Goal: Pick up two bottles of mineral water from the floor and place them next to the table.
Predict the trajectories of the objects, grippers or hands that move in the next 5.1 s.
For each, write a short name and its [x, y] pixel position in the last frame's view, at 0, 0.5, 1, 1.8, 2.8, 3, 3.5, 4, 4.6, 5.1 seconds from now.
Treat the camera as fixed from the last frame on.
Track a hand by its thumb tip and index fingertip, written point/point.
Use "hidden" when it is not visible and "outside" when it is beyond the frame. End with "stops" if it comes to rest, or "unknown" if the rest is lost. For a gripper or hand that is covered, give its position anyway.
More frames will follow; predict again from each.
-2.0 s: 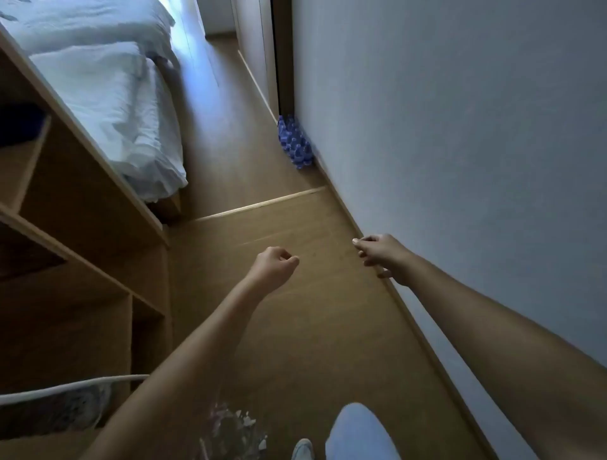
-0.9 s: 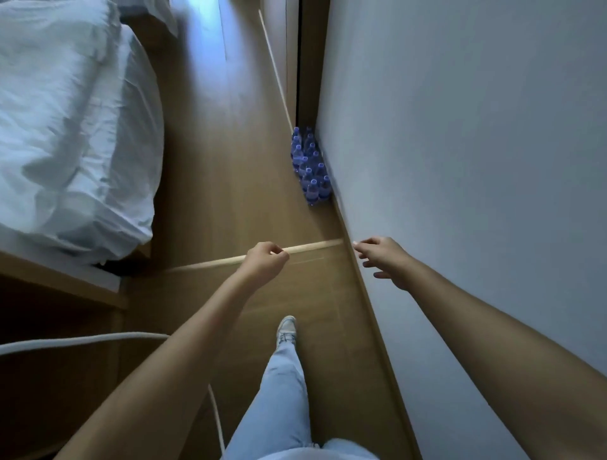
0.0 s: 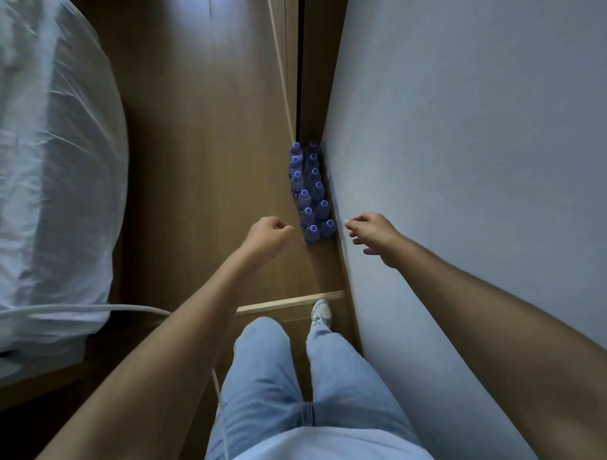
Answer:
clear water bottle with blue cap: [312, 234] [312, 234] [312, 234] [313, 235] [292, 217] [284, 194] [218, 58] outside outside outside
clear water bottle with blue cap: [328, 229] [328, 229] [328, 229] [327, 227] [315, 219] [308, 194] [247, 30] outside outside outside
left hand: [289, 226]/[290, 233] [281, 161]/[281, 167] [291, 180]/[290, 184] [309, 239]/[316, 226] [293, 218]/[295, 207] [285, 192]/[288, 181] [217, 45]/[215, 30] outside outside outside
right hand: [345, 218]/[346, 225] [331, 162]/[330, 169] [331, 183]/[332, 188] [321, 225]/[332, 218] [315, 209]/[322, 207] [306, 181]/[313, 177] outside outside outside outside

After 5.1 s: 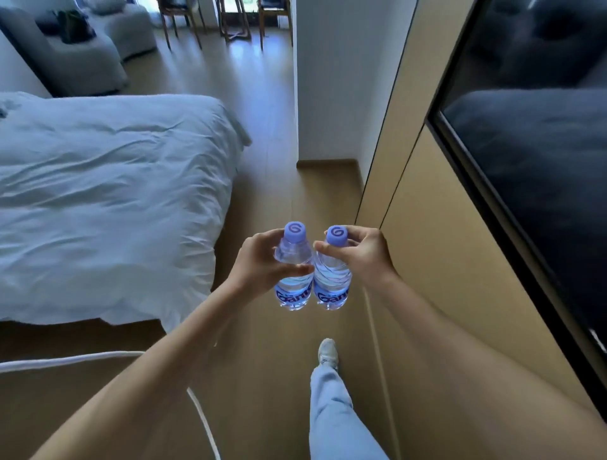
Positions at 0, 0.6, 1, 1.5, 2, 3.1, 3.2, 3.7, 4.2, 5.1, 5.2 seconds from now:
clear water bottle with blue cap: [294, 267] [279, 83] [255, 32] outside outside outside outside outside outside outside outside
clear water bottle with blue cap: [333, 268] [301, 93] [272, 40] [250, 4] outside outside outside outside outside outside outside
left hand: [314, 265]/[305, 242] [290, 86]/[285, 83] [263, 35]/[258, 32] [243, 3]/outside outside outside outside outside outside outside outside
right hand: [315, 245]/[325, 238] [289, 78]/[295, 78] [263, 27]/[268, 30] outside outside outside outside outside outside outside outside

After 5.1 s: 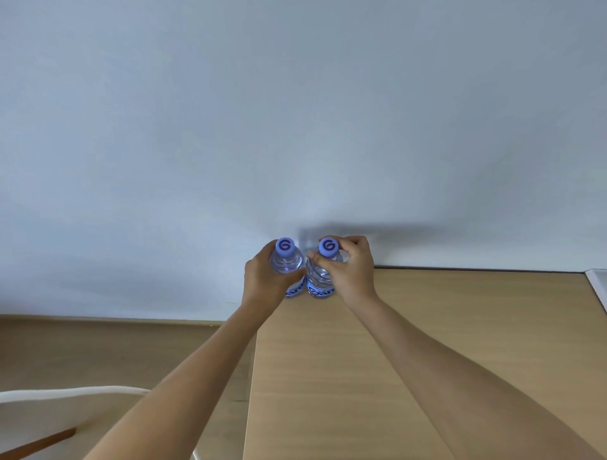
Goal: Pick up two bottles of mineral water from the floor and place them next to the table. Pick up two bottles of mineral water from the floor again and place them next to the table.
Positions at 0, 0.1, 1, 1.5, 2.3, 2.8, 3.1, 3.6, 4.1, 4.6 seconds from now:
clear water bottle with blue cap: [323, 268] [323, 265] [325, 260] [327, 282] hidden hidden hidden hidden hidden hidden
left hand: [304, 269]/[294, 250] [304, 266]/[294, 247] [302, 268]/[271, 234] [342, 341]/[322, 303] outside outside outside outside outside outside
right hand: [309, 253]/[321, 241] [309, 249]/[322, 239] [311, 252]/[343, 233] [369, 332]/[402, 311] outside unknown

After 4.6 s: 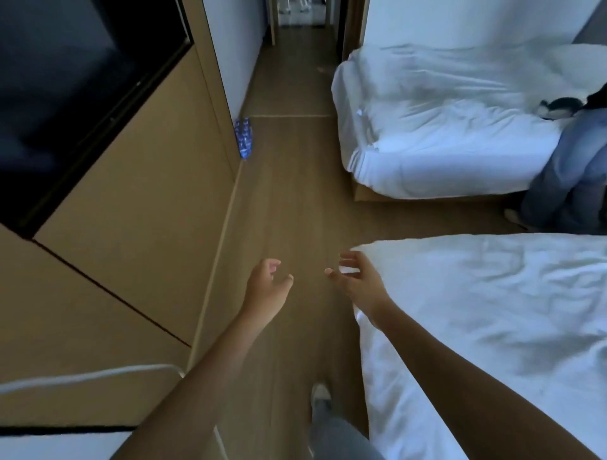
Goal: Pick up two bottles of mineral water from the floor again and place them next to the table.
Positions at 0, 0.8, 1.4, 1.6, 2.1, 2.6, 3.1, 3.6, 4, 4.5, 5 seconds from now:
clear water bottle with blue cap: hidden [248, 129] [248, 129] [248, 129] [248, 129] [248, 129] [248, 129] [248, 129] [248, 129] [249, 129] [251, 101]
clear water bottle with blue cap: hidden [239, 130] [239, 130] [239, 130] [239, 130] [239, 130] [239, 130] [239, 130] [239, 130] [239, 130] [242, 99]
left hand: [290, 276]/[280, 264] [266, 90]/[261, 89] [264, 54]/[261, 54] [261, 48]/[259, 47] [253, 27]/[250, 29] [242, 25]/[238, 27] [233, 42]/[231, 46] [244, 73]/[243, 76] [249, 108]/[248, 113] [249, 122]/[244, 124] [250, 93]/[251, 97]
right hand: [326, 266]/[338, 253] [290, 81]/[297, 82] [283, 41]/[287, 43] [275, 37]/[279, 38] [265, 20]/[266, 20] [248, 10]/[247, 11] [231, 29]/[229, 31] [235, 63]/[231, 66] [240, 106]/[234, 109] [244, 125]/[238, 129] [246, 94]/[239, 97]

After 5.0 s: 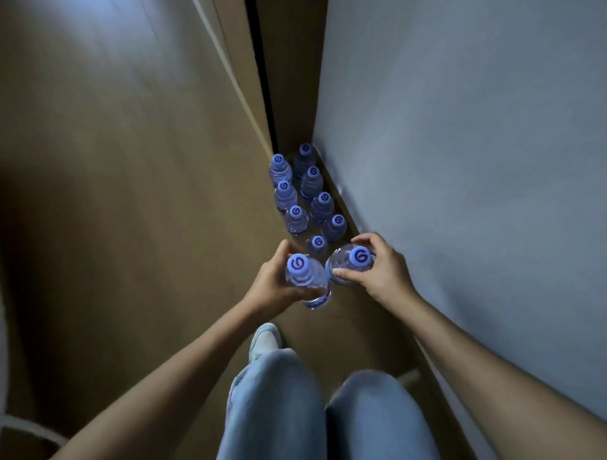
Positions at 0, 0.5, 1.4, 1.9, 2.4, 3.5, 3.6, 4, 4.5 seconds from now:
clear water bottle with blue cap: [307, 279] hidden hidden hidden outside outside outside outside outside
clear water bottle with blue cap: [348, 264] hidden hidden hidden outside outside outside outside outside

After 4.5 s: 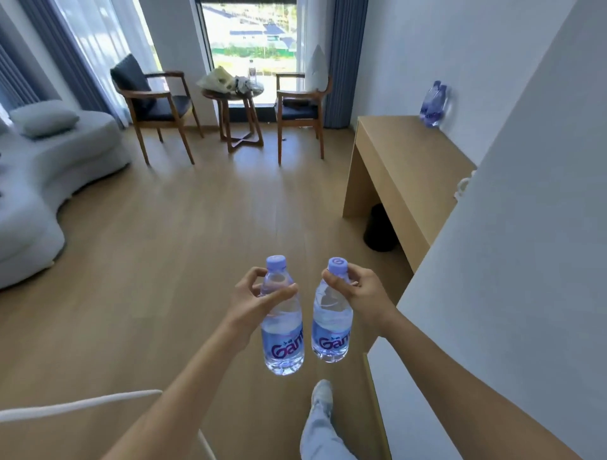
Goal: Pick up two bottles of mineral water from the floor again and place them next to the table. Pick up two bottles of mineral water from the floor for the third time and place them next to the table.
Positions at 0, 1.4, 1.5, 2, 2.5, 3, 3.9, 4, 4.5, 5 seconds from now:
clear water bottle with blue cap: [282, 316] [363, 97] [369, 95] [399, 95] [417, 99] [418, 102] [420, 100] [419, 100] [419, 100] hidden
clear water bottle with blue cap: [333, 311] [383, 103] [388, 101] [412, 106] [422, 103] [423, 104] [424, 103] [424, 103] [424, 103] hidden
left hand: [296, 291]/[280, 280] [372, 80]/[369, 79] [378, 78]/[376, 77] [406, 80]/[404, 79] [421, 89]/[419, 83] [422, 92]/[421, 86] [417, 89]/[422, 84] [418, 86]/[422, 82] [409, 92]/[419, 88] [380, 129]/[395, 134]
right hand: [324, 272]/[326, 279] [386, 80]/[385, 83] [391, 78]/[391, 81] [418, 83]/[417, 90] [425, 86]/[426, 85] [426, 87]/[429, 85] [423, 86]/[436, 87] [423, 85]/[436, 84] [416, 91]/[431, 100] [377, 126]/[384, 142]

